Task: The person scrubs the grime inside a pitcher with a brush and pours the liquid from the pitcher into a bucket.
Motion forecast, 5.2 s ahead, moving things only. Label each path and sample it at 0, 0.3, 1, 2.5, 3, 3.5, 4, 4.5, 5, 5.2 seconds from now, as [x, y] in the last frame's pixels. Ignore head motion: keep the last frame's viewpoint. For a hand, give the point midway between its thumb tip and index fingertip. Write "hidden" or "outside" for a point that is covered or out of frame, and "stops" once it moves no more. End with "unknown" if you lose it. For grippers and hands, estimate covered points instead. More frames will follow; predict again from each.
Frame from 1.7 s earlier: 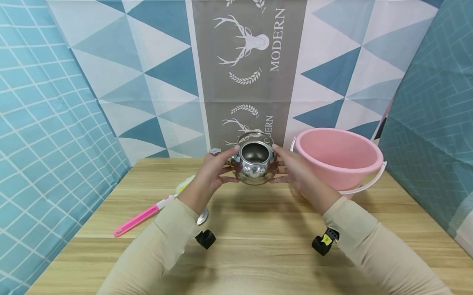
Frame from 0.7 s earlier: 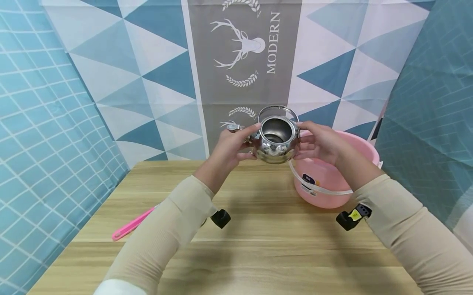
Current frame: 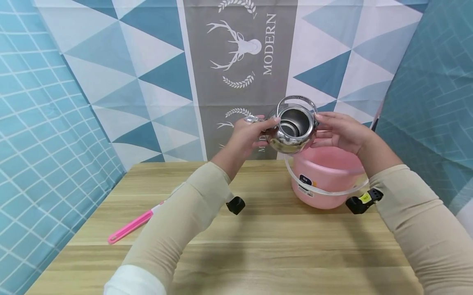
stainless steel pitcher: [293, 129] [300, 124] [310, 119] [318, 116] [320, 115] [320, 116] [322, 117] [322, 115] [325, 112] [326, 111]
left hand: [269, 118] [277, 115] [294, 117] [304, 124] [306, 125] [307, 127] [308, 127] [308, 126] stops
right hand: [309, 117] [320, 115] [331, 113] [334, 119] [334, 119] [336, 120] [335, 120] [334, 119] [336, 116] [338, 116]

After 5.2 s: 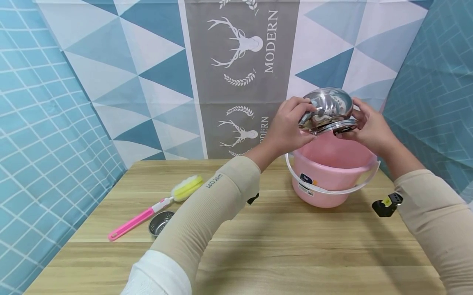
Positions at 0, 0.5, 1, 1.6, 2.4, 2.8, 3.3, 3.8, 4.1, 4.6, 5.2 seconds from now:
stainless steel pitcher: [328, 110] [334, 109] [339, 111] [343, 114] [343, 116] [343, 117] [334, 118] [330, 120] [325, 126] [306, 143] [276, 177]
left hand: [312, 122] [316, 122] [319, 126] [322, 128] [321, 133] [321, 135] [312, 136] [306, 129] [298, 128] [277, 139] [249, 166]
right hand: [340, 114] [343, 115] [349, 116] [357, 116] [360, 119] [363, 120] [353, 121] [353, 125] [349, 122] [329, 130] [296, 161]

